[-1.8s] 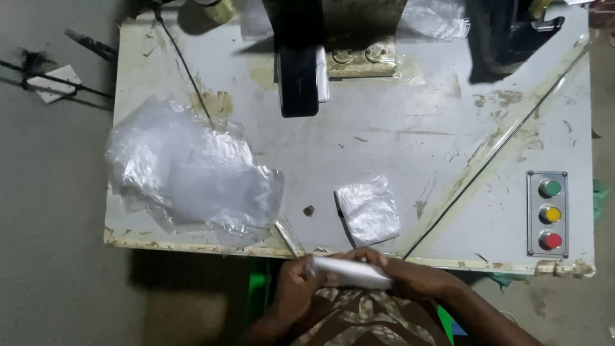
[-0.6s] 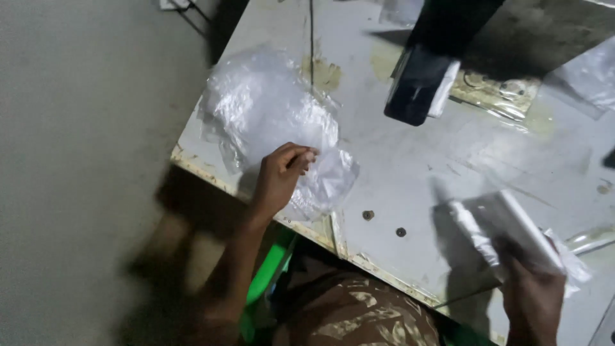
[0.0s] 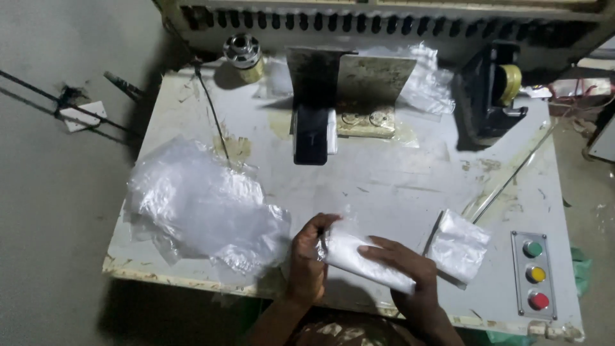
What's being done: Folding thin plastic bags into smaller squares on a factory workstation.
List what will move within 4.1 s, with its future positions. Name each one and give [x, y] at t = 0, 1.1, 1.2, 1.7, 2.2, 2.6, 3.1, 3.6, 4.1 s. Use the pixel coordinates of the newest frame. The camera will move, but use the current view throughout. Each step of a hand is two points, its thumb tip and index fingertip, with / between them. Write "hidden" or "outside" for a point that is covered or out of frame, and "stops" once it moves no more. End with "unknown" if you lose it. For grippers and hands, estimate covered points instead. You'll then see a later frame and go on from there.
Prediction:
folded bundle of clear plastic bags: [363, 256] [357, 245] [366, 242] [361, 239] [366, 270] [372, 292] [383, 193] [378, 224] [394, 219]
left hand: [337, 253]/[339, 227] [359, 255]/[352, 217] [363, 254]/[353, 216] [355, 253]/[354, 220] [363, 263]/[360, 241] [369, 278]/[371, 258] [361, 207]/[379, 185] [360, 247]/[381, 234] [393, 245]/[404, 240]
right hand: [388, 264]/[372, 251] [374, 233]/[375, 250] [396, 235]/[399, 227] [359, 263]/[367, 225] [376, 260]/[369, 236] [387, 292]/[374, 265] [483, 137]/[496, 110] [525, 81]/[512, 88] [416, 220]/[419, 213]

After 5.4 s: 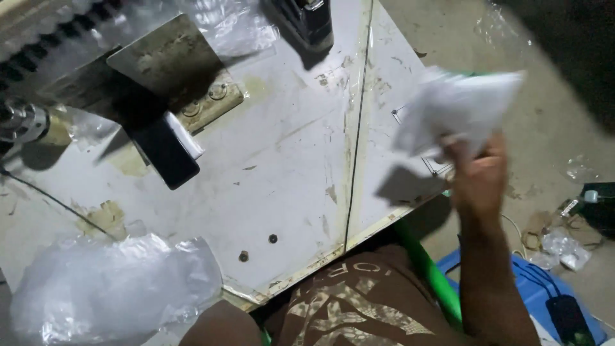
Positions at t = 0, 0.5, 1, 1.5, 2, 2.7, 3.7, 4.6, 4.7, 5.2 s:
stack of clear plastic bags: hidden hidden [246, 19] [246, 19] [246, 19] [246, 19] [237, 13] [278, 195] [265, 233] [254, 262]
right hand: [447, 135]/[462, 125] [479, 159]/[477, 151] [390, 84]/[384, 74] outside/[257, 29] [247, 9]/[234, 31] [259, 18]/[244, 28] [220, 16]/[228, 26] [326, 151]/[292, 145] [299, 185]/[243, 177] [317, 183]/[319, 183]

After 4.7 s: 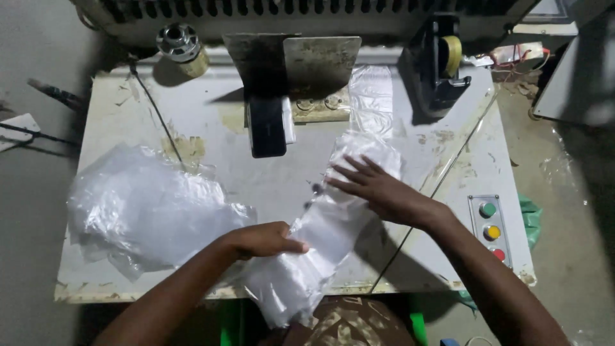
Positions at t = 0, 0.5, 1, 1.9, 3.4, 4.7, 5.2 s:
stack of clear plastic bags: [317, 235] [286, 255] [273, 245] [256, 230] [215, 189] [324, 314] [363, 228]
stack of clear plastic bags: hidden [405, 216] [408, 191] stops
left hand: [304, 246]/[285, 249] [279, 235]/[280, 237] [258, 246]/[256, 245] [236, 234]/[233, 223] [203, 204]/[206, 202] [304, 330]/[304, 293] [316, 241]/[308, 223]
right hand: [367, 212]/[333, 180] [370, 219]/[370, 220] [369, 134]/[363, 106] [349, 110]/[355, 92] [375, 189]/[376, 159] [345, 297]/[321, 300] [362, 249]/[364, 231]

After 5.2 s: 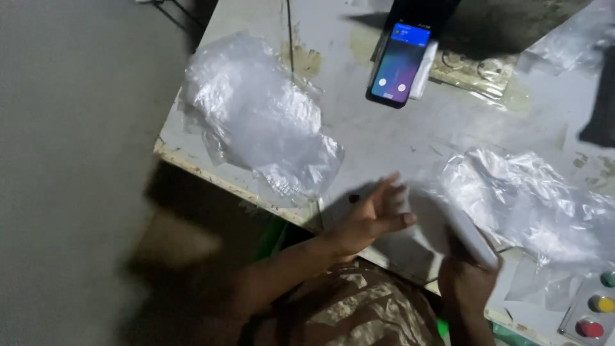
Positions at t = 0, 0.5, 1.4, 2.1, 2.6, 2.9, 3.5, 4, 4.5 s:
stack of clear plastic bags: [452, 223] [454, 212] [454, 229] [416, 203] [414, 219] [404, 203] stops
stack of clear plastic bags: [529, 207] [529, 207] [529, 207] [529, 207] [529, 207] [529, 207] [529, 207] [529, 207] [521, 223]
left hand: [404, 214]/[404, 192] [322, 167]/[313, 158] [381, 211]/[406, 193] [449, 265]/[470, 265] [408, 229]/[418, 182] [398, 223]/[413, 188] [438, 58]/[391, 29] [460, 95]/[424, 39] [524, 292]/[549, 273]
right hand: [437, 243]/[449, 226] [440, 242]/[451, 206] [441, 246]/[447, 231] [430, 237]/[424, 241] [461, 223]/[461, 199] [382, 234]/[408, 197] [417, 253]/[429, 226] [487, 238]/[512, 202] [518, 217]/[535, 191]

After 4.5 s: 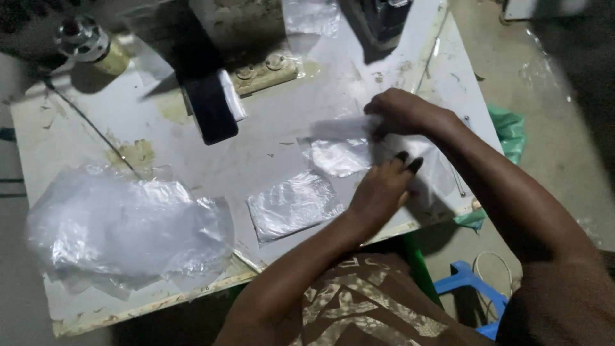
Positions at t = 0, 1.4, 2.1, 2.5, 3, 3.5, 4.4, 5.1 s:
stack of clear plastic bags: [375, 149] [322, 265] [331, 212] [312, 228] [285, 163] [316, 190] [295, 209] [311, 205]
left hand: [411, 194]/[410, 169] [301, 293]/[314, 288] [291, 236]/[266, 209] [242, 252]/[216, 217] [176, 240]/[181, 238] [249, 231]/[263, 228] [342, 250]/[351, 235] [312, 221]/[296, 188]
right hand: [373, 146]/[369, 120] [355, 260]/[344, 209] [334, 222]/[336, 224] [307, 248]/[299, 227] [285, 184]/[280, 162] [327, 208]/[323, 198] [335, 219]/[327, 218] [322, 221]/[314, 183]

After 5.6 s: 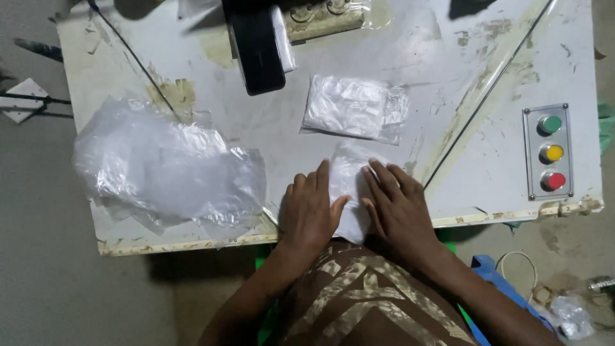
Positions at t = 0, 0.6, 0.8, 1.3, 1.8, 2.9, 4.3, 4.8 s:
stack of clear plastic bags: [354, 109] [354, 109] [354, 109] [354, 109] [354, 109] [354, 109] [360, 219] [360, 193]
stack of clear plastic bags: [354, 187] [362, 225] [363, 231] [341, 162] [378, 186] [458, 189] [470, 171] [470, 171]
left hand: [347, 197]/[327, 162] [359, 215]/[356, 190] [358, 212]/[358, 190] [319, 193]/[336, 169] [368, 213]/[380, 202] [437, 159]/[453, 138] [348, 198]/[346, 194] [349, 181]/[352, 159]
right hand: [362, 199]/[363, 165] [370, 212]/[361, 196] [370, 211]/[362, 210] [478, 5]/outside outside [476, 176]/[485, 157] [368, 190]/[353, 187] [353, 164]/[359, 170]

